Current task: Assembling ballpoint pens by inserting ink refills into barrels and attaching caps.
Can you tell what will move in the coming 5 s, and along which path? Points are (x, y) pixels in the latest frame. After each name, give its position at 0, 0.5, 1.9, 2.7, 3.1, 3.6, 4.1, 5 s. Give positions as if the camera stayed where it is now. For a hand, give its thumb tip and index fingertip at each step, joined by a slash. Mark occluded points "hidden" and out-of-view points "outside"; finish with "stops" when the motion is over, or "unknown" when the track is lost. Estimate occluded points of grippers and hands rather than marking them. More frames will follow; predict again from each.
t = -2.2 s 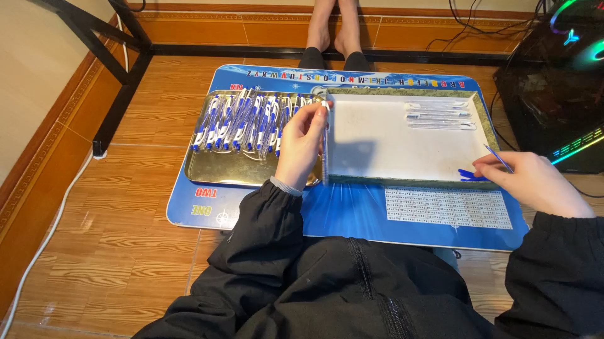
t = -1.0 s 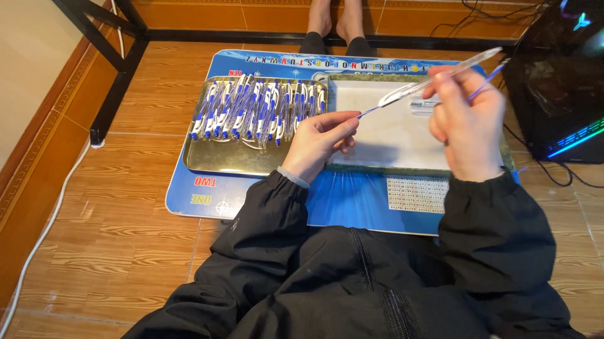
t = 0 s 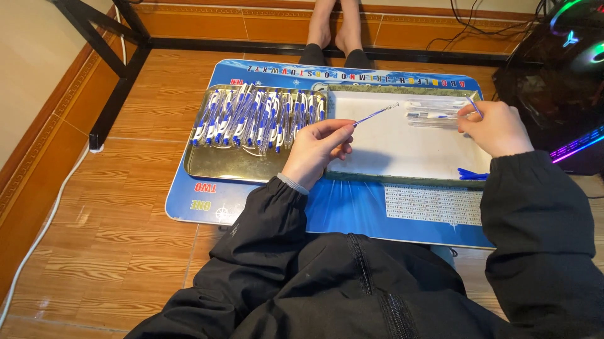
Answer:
blue ink refill: (475, 106) (458, 109) (393, 91) (341, 93) (342, 90) (339, 91) (395, 101) (401, 139)
blue ink refill: (376, 113) (372, 112) (353, 106) (329, 123) (331, 123) (335, 123) (369, 133) (368, 166)
left hand: (348, 129)/(355, 127) (346, 129)/(353, 127) (339, 123)/(343, 123) (325, 119)/(332, 121) (327, 120)/(333, 122) (332, 121)/(338, 124) (352, 142)/(352, 140) (363, 150)/(359, 153)
right hand: (463, 123)/(462, 118) (450, 126)/(449, 123) (362, 93)/(354, 89) (331, 98)/(331, 103) (336, 97)/(334, 99) (335, 99)/(331, 102) (380, 114)/(372, 126) (393, 159)/(389, 152)

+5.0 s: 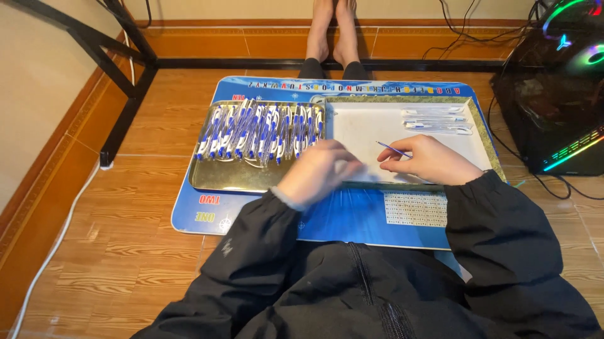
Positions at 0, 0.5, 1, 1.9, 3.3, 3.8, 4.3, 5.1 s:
blue ink refill: (394, 150) (382, 162) (382, 160) (423, 114) (380, 123) (398, 116) (463, 112) (483, 161)
clear pen barrel with white clip: (286, 134) (283, 130) (282, 127) (373, 120) (345, 128) (352, 131) (363, 135) (327, 140)
blue pen clicker cap: hidden hidden hidden (405, 101) (340, 104) (369, 116) (403, 118) (466, 180)
left hand: (358, 162)/(354, 164) (289, 155)/(285, 149) (274, 143)/(280, 133) (346, 129)/(353, 126) (360, 130)/(349, 113) (366, 140)/(352, 131) (365, 144)/(363, 139) (327, 125)/(329, 114)
right hand: (387, 169)/(384, 163) (373, 180)/(370, 174) (375, 176)/(369, 169) (377, 116)/(379, 112) (381, 114)/(363, 117) (369, 121)/(358, 115) (431, 105)/(415, 96) (474, 179)/(474, 179)

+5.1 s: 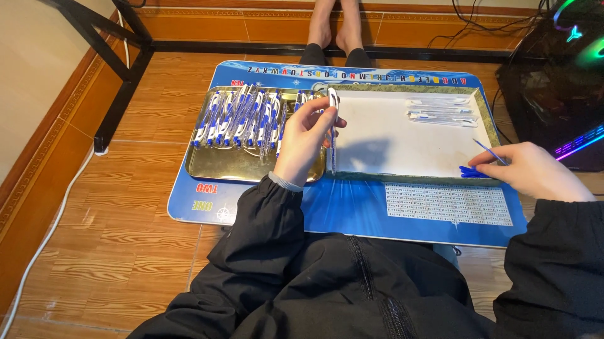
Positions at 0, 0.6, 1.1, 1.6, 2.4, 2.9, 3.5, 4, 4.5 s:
blue ink refill: (491, 153) (484, 142) (416, 101) (495, 68) (445, 118) (436, 113) (412, 81) (343, 94) (345, 91)
clear pen barrel with white clip: (333, 127) (345, 123) (383, 97) (470, 61) (439, 126) hidden hidden (442, 125) (442, 125)
blue ink refill: hidden hidden (368, 111) (366, 115) (366, 114) (369, 116) (369, 165) hidden hidden
left hand: (332, 112)/(335, 101) (329, 117)/(331, 103) (354, 128)/(352, 121) (349, 133)/(354, 131) (348, 134)/(354, 131) (354, 134)/(356, 130) (356, 161)/(358, 164) (366, 173)/(361, 177) (363, 176)/(360, 178)
right hand: (481, 171)/(480, 171) (461, 150)/(448, 156) (383, 99)/(373, 94) (459, 66)/(462, 64) (443, 131)/(442, 122) (410, 118)/(393, 110) (380, 95)/(376, 94) (329, 111)/(335, 121) (333, 105)/(335, 114)

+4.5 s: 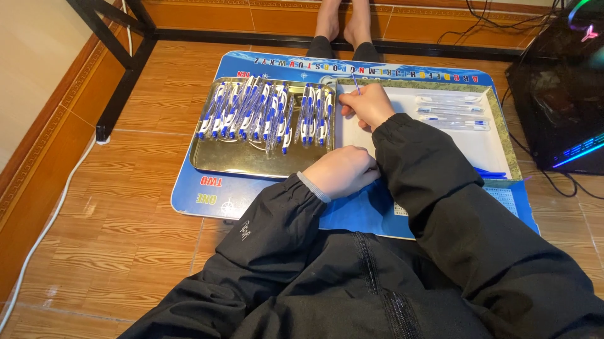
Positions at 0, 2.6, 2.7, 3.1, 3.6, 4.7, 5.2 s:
blue ink refill: (356, 84) hidden hidden (394, 117) (394, 124) (406, 107) (414, 112)
clear pen barrel with white clip: hidden (280, 108) (270, 97) (337, 105) (348, 121) (355, 124) (355, 124)
blue pen clicker cap: hidden hidden hidden (340, 72) (335, 83) (348, 93) (374, 111)
left hand: (373, 172)/(369, 174) (279, 120)/(266, 114) (277, 102)/(265, 97) (348, 95)/(340, 98) (349, 102)/(348, 92) (365, 120)/(356, 108) (368, 130)/(353, 125)

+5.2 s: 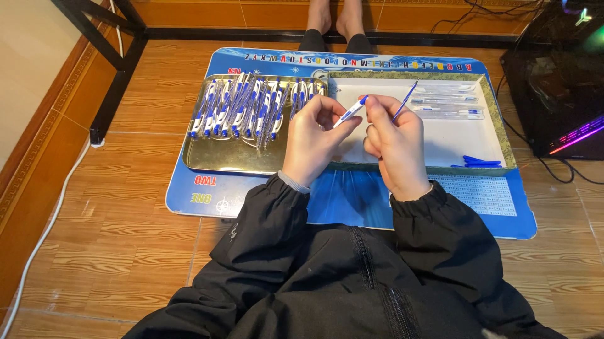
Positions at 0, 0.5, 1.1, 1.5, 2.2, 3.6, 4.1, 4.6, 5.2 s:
blue ink refill: (405, 101) (497, 73) (474, 136) (483, 138) (433, 92) (478, 85) (462, 94) (469, 92) (433, 94)
clear pen barrel with white clip: (346, 115) (342, 101) (317, 102) (320, 99) (397, 88) (445, 87) (442, 98) stops
blue pen clicker cap: (363, 100) (427, 84) (477, 161) stops
left hand: (360, 121)/(345, 117) (350, 105)/(339, 103) (304, 83)/(304, 72) (302, 85)/(301, 79) (361, 118)/(359, 110) (347, 118)/(352, 114) (348, 120)/(354, 114) (349, 120)/(354, 114) (360, 118)/(363, 118)
right hand: (371, 102)/(361, 99) (449, 73)/(441, 71) (469, 153)/(469, 147) (474, 157)/(479, 157) (402, 91)/(395, 91) (459, 96)/(447, 86) (457, 108)/(457, 105) (464, 101)/(465, 98) (396, 91)/(387, 90)

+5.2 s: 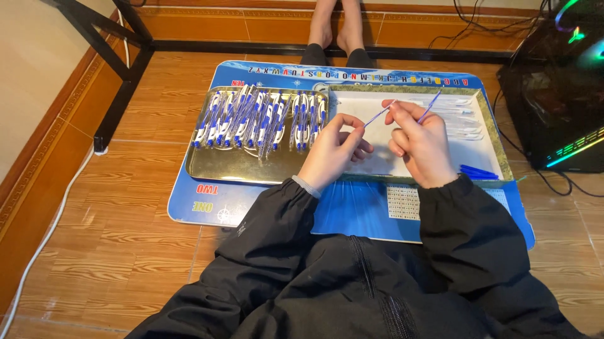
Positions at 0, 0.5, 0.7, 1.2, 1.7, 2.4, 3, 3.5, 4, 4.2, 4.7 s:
blue ink refill: (429, 106) (373, 87) (359, 85) (350, 85) (345, 85) (354, 78) (415, 100) (395, 110) (406, 114) (376, 113) (380, 128)
blue ink refill: (377, 117) (375, 168) hidden hidden hidden hidden (359, 173) stops
blue and white ballpoint pen: hidden hidden hidden hidden hidden (265, 129) (266, 123) (284, 98) (375, 117) (360, 123) (332, 119)
left hand: (360, 129)/(363, 129) (373, 159)/(368, 162) (375, 172)/(367, 171) (369, 179)/(362, 178) (371, 179)/(361, 180) (367, 171)/(363, 174) (288, 144)/(284, 142) (279, 95)/(282, 93) (353, 139)/(358, 129) (352, 136)/(354, 129) (333, 123)/(333, 117)
right hand: (394, 104)/(386, 102) (353, 102)/(353, 106) (345, 104)/(343, 104) (339, 102)/(337, 100) (337, 102)/(335, 98) (343, 99)/(344, 96) (390, 114)/(385, 113) (374, 120)/(363, 124) (379, 111)/(373, 119) (361, 123)/(353, 134) (371, 124)/(356, 125)

